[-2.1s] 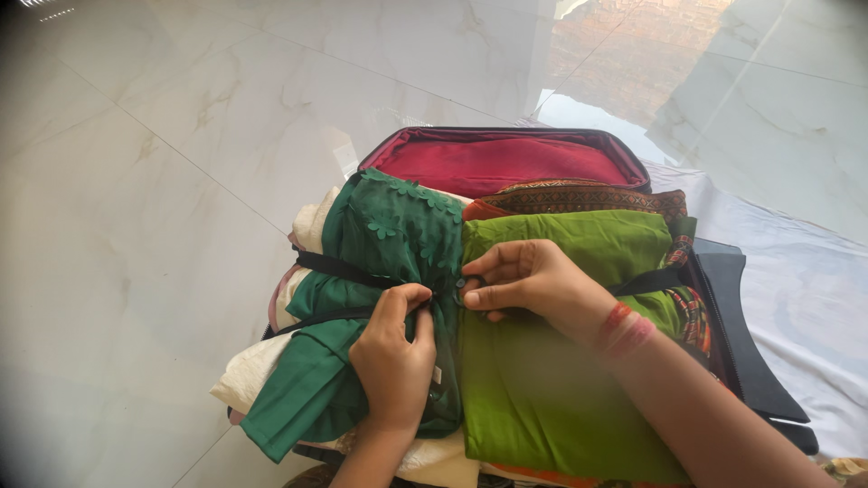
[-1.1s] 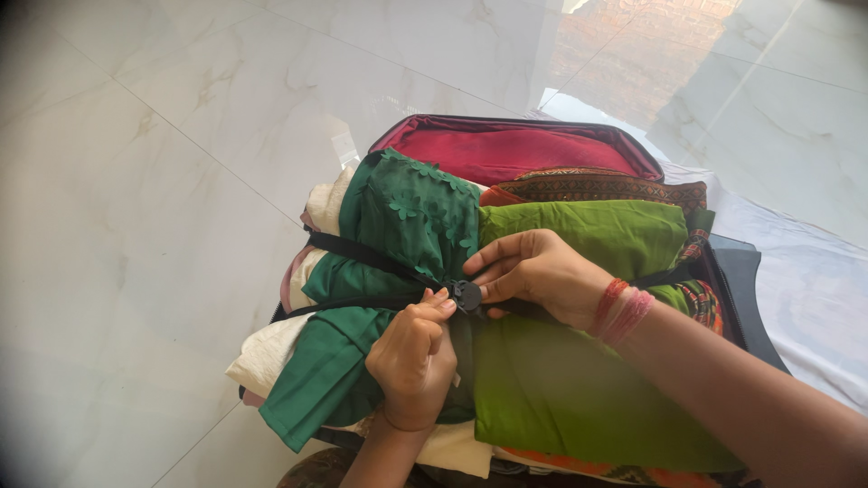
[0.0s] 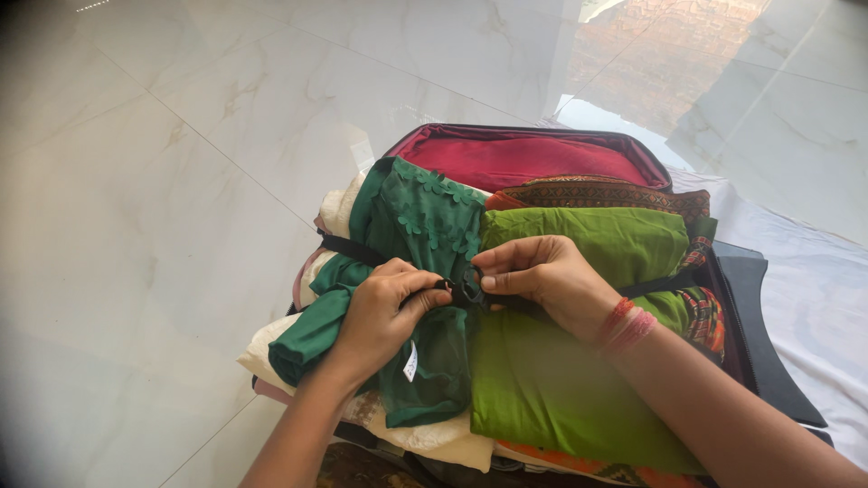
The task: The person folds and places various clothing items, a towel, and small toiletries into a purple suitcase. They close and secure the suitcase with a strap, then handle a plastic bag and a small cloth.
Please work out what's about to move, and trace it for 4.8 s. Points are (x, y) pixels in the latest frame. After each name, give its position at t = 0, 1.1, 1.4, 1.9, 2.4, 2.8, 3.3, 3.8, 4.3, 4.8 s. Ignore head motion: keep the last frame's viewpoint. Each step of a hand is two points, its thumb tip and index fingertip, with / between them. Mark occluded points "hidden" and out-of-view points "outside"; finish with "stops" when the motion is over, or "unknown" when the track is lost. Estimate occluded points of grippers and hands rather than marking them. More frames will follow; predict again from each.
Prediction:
black buckled packing strap: (467, 287) (458, 292) (452, 299) (454, 292) (461, 293) (467, 293) (460, 293) (454, 298) (461, 301) (457, 285)
left hand: (443, 296)/(442, 283) (448, 278)/(462, 293) (441, 285)/(454, 298) (440, 286)/(457, 287) (446, 285)/(453, 276) (448, 280)/(451, 279) (448, 266)/(446, 282) (439, 285)/(440, 292) (448, 296)/(449, 294) (440, 277)/(442, 279)
right hand: (489, 281)/(477, 264) (470, 285)/(478, 262) (469, 294)/(463, 272) (469, 294)/(461, 277) (481, 302)/(467, 281) (477, 318)/(467, 277) (464, 314)/(454, 280) (466, 328)/(455, 280) (470, 334)/(466, 272) (493, 294)/(488, 265)

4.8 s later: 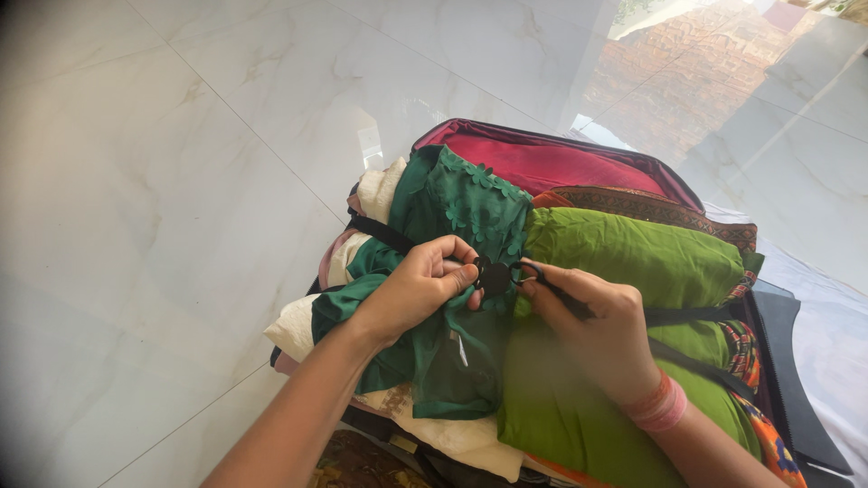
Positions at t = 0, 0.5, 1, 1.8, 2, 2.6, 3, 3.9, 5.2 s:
purple wheeled suitcase: (542, 309) (542, 309) (542, 309) (542, 309) (542, 309) (542, 309) (480, 291) (504, 258) (519, 276)
left hand: (479, 268)/(479, 270) (483, 266)/(479, 268) (489, 272)/(487, 273) (479, 279)/(476, 280) (476, 282)/(470, 284) (599, 146)/(596, 123) (589, 205)/(571, 181) (581, 195)/(560, 186) (616, 83)/(598, 78)
right hand: (533, 291)/(531, 261) (524, 277)/(529, 251) (517, 273)/(518, 257) (511, 291)/(506, 289) (516, 297)/(505, 291) (718, 180)/(709, 165) (642, 202)/(666, 186) (705, 165)/(718, 147) outside

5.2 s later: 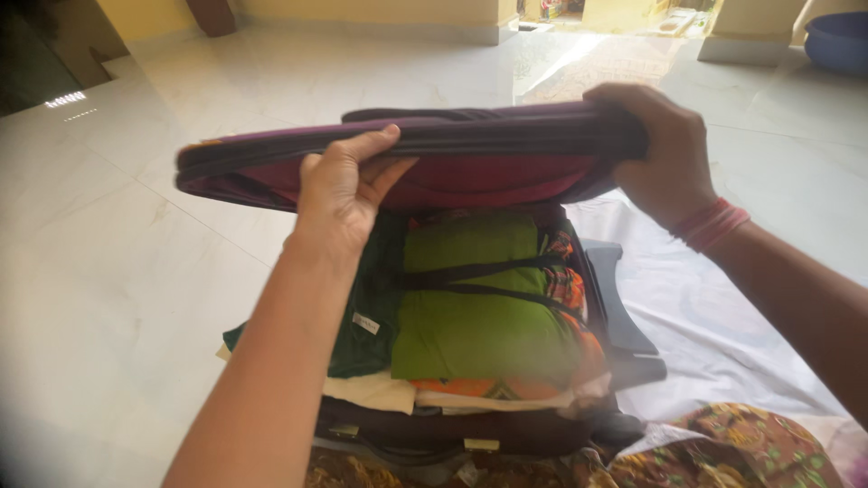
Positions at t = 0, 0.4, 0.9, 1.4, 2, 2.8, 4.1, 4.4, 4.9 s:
purple wheeled suitcase: (441, 278) (434, 287) (417, 279) stops
left hand: (385, 124)/(380, 123) (414, 360)/(396, 341) (444, 344)/(342, 334) (577, 153)/(547, 136) (565, 199)/(539, 176) (556, 201)/(534, 176) (550, 199)/(526, 179) (554, 276)/(538, 228) (547, 287)/(534, 240)
right hand: (622, 149)/(593, 89) (635, 352)/(613, 309) (590, 369)/(581, 342) (624, 403)/(609, 346) (573, 149)/(547, 163) (541, 196)/(534, 195) (669, 353)/(645, 326) (660, 426)/(642, 392) (616, 439)/(602, 408)

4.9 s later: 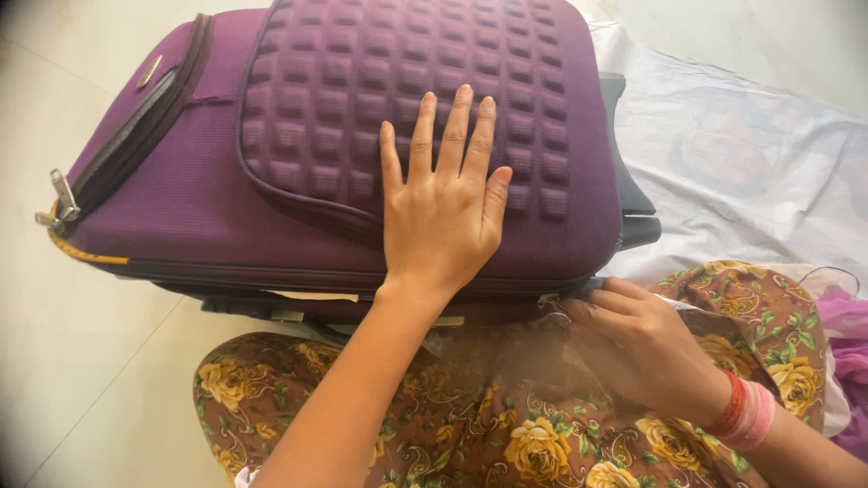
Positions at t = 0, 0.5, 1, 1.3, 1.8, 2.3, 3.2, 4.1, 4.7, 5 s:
left hand: (503, 169)/(486, 100) (477, 172)/(481, 106) (232, 283)/(215, 270) (308, 331)/(294, 293) (174, 322)/(200, 289) (167, 75)/(167, 72) (263, 61)/(284, 82) (282, 84)/(294, 75) (178, 138)/(199, 131) (182, 138)/(199, 134)
right hand: (579, 343)/(566, 311) (420, 334)/(417, 305) (389, 334)/(376, 310) (403, 339)/(390, 318) (271, 147)/(275, 136) (209, 83)/(214, 43) (186, 102)/(192, 62) (180, 104)/(185, 64) (204, 99)/(209, 69) (180, 99)/(172, 56)

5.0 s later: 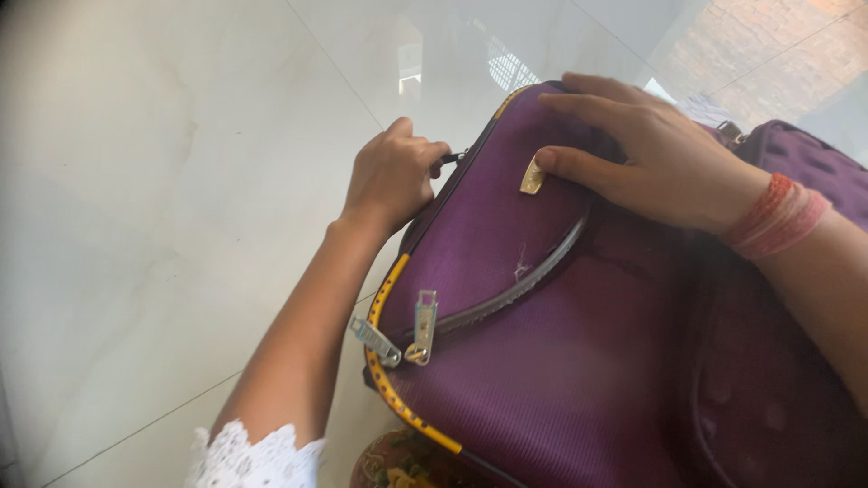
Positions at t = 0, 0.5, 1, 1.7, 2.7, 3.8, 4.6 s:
purple wheeled suitcase: (644, 312) (644, 312) (644, 312) (644, 312) (644, 312) (644, 312) (631, 256)
left hand: (427, 164)/(446, 166) (452, 151)/(462, 148) (444, 165)/(452, 162) (371, 177)/(376, 162) (425, 356)/(439, 322) outside outside
right hand: (542, 170)/(537, 101) (353, 372)/(367, 291) (380, 308)/(399, 302) (462, 150)/(469, 141) (447, 174)/(447, 173) outside outside

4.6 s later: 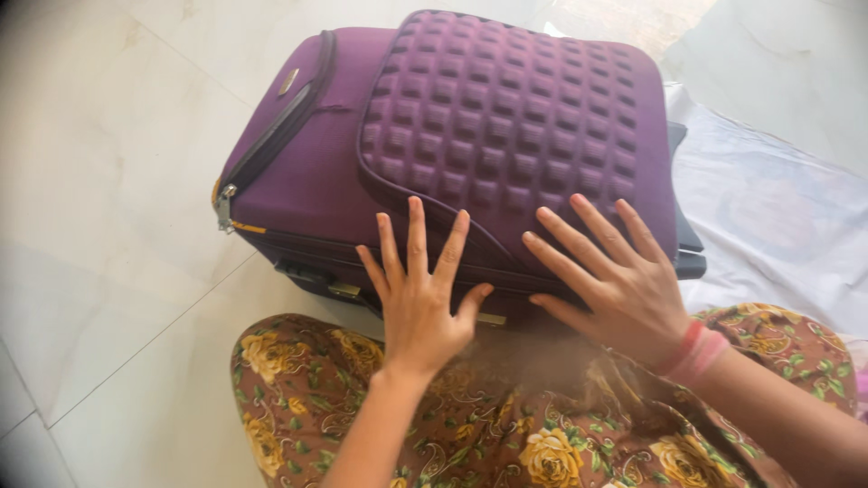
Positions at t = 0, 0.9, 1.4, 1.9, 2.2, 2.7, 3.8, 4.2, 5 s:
purple wheeled suitcase: (454, 169) (462, 164) (443, 160) (450, 169) (446, 164) (458, 152) (572, 182) stops
sheer pink and cream cloth: (860, 373) hidden hidden hidden hidden hidden outside outside outside
left hand: (486, 287)/(459, 218) (494, 285)/(473, 215) (459, 281)/(438, 192) (444, 276)/(422, 184) (438, 271)/(414, 175) (443, 243)/(431, 178) outside outside (832, 220)/(835, 207)
right hand: (534, 300)/(527, 234) (540, 282)/(547, 224) (503, 290)/(516, 235) (490, 293)/(503, 240) (474, 289)/(487, 234) (472, 270)/(465, 205) outside outside (832, 290)/(831, 231)

